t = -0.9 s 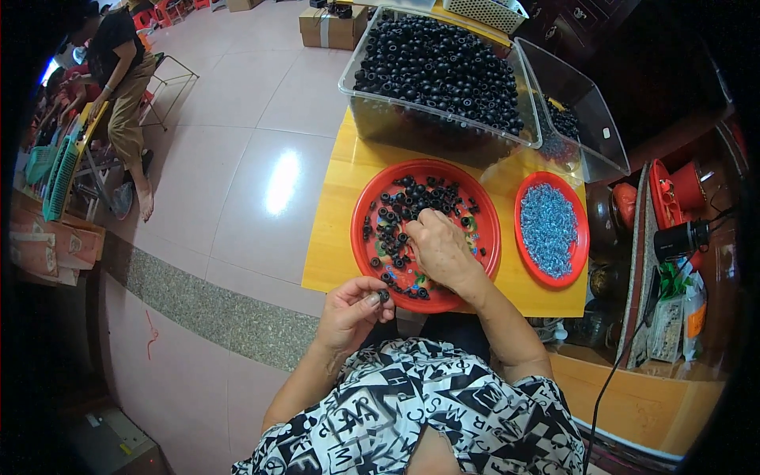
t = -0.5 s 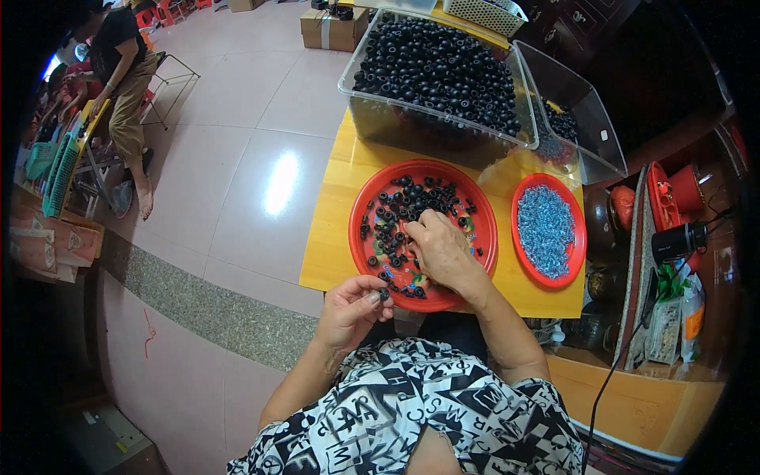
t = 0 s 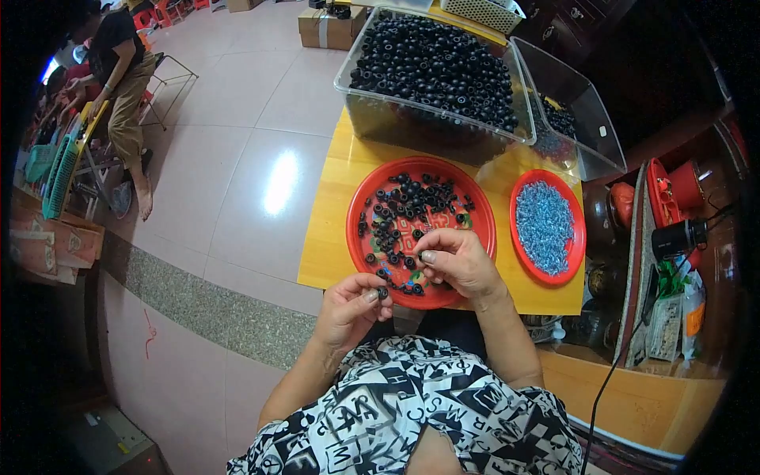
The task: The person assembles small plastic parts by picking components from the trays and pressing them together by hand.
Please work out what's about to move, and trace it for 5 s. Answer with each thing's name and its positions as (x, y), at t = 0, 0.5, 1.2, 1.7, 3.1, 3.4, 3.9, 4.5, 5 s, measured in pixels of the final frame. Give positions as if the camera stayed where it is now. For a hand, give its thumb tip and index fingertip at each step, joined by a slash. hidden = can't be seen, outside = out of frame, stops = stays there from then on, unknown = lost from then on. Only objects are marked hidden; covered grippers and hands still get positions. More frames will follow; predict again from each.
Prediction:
black plastic wheel: (382, 292) (398, 296) (406, 294) (409, 299) (574, 119) hidden hidden hidden hidden
small black plastic cap: (420, 255) (433, 279) (419, 291) (414, 298) hidden hidden hidden hidden hidden
left hand: (372, 294)/(379, 282) (388, 298)/(398, 282) (398, 296)/(406, 283) (403, 302)/(411, 288) (370, 285)/(363, 265) (360, 267)/(355, 249) (386, 225)/(384, 219) (396, 218)/(398, 208) (390, 264)/(399, 249)
right hand: (423, 255)/(416, 249) (442, 280)/(434, 270) (427, 294)/(423, 287) (422, 302)/(420, 295) (572, 128)/(563, 125) (502, 190)/(503, 177) (429, 228)/(432, 228) (440, 229)/(442, 225) (439, 261)/(439, 254)

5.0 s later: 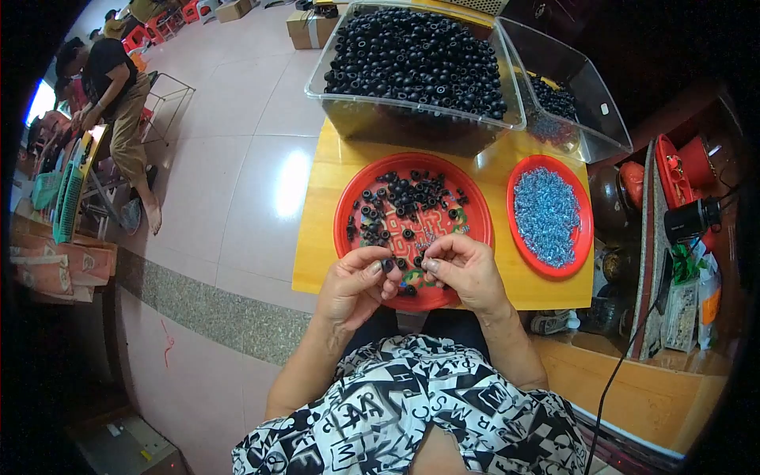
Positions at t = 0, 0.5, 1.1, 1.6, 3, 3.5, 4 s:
black plastic wheel: (387, 265) (388, 290) (390, 301) (381, 290) (391, 305) stops
small translucent blue pin: (423, 261) (398, 291) hidden hidden hidden hidden hidden
small black plastic cap: hidden hidden hidden hidden (427, 282) (396, 301) hidden
left hand: (377, 268)/(386, 252) (377, 291)/(385, 276) (386, 305)/(390, 290) (372, 294)/(376, 280) (383, 309)/(389, 293) (382, 307)/(386, 292) (387, 311)/(390, 299)
right hand: (429, 262)/(430, 254) (406, 294)/(406, 282) (403, 307)/(399, 294) (425, 237)/(424, 227) (433, 283)/(428, 274) (404, 307)/(401, 298) (404, 309)/(400, 303)

